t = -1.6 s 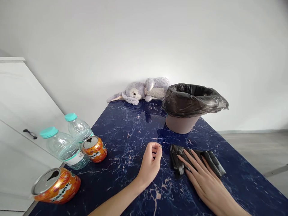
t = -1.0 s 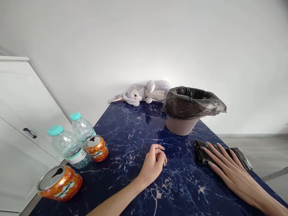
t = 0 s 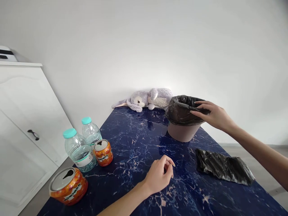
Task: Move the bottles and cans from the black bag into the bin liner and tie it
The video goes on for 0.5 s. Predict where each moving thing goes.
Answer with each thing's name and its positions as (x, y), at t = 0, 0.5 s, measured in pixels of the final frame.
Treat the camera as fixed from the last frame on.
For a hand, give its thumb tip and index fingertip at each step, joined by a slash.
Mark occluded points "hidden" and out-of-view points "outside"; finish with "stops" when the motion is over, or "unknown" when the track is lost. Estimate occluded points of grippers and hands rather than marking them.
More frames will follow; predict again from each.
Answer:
small grey waste bin: (184, 125) (162, 144)
black bin liner: (185, 110) (164, 126)
left hand: (174, 165)/(175, 168) (180, 183)/(185, 189)
right hand: (192, 112)/(194, 111) (181, 130)/(181, 130)

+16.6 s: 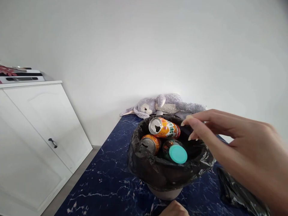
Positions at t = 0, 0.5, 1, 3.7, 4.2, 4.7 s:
black bin liner: (167, 159) (167, 159) (170, 154) (177, 149) (182, 125) (190, 139)
right hand: (191, 123)/(185, 130) (189, 118)/(184, 124) (193, 115)/(191, 107) (239, 154)/(195, 120) (228, 99)/(215, 96) (243, 90)/(224, 100)

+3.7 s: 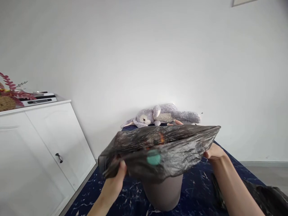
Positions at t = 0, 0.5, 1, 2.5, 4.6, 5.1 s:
black bin liner: (160, 153) (154, 133) (153, 142) (141, 147) hidden (145, 153)
right hand: (203, 154)/(177, 128) (191, 112)/(185, 109) (189, 108)/(182, 114) (145, 141)/(149, 152) unknown

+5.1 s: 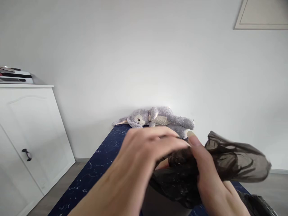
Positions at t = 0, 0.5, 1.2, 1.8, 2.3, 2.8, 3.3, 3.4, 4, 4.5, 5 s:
black bin liner: (182, 171) (184, 167) (183, 169) (184, 171) (176, 166) (172, 160) (170, 165) (170, 165) (165, 161) (162, 161) (159, 158)
left hand: (185, 190)/(184, 148) (166, 155)/(173, 153) (192, 176)/(185, 179) (171, 162)/(179, 168) (160, 147)/(166, 151) (155, 127)/(161, 130) (165, 142)/(164, 131) (164, 140)/(166, 135) (151, 135)/(147, 140) (146, 135)/(142, 140) (143, 134)/(140, 139)
right hand: (177, 149)/(167, 151) (194, 135)/(166, 145) (180, 142)/(176, 140) (184, 146)/(176, 157) (185, 159)/(169, 162) (189, 147)/(173, 147) (182, 151)/(176, 161) (180, 149)/(173, 158) (184, 138)/(175, 126) (187, 131)/(181, 125) (190, 133)/(185, 129)

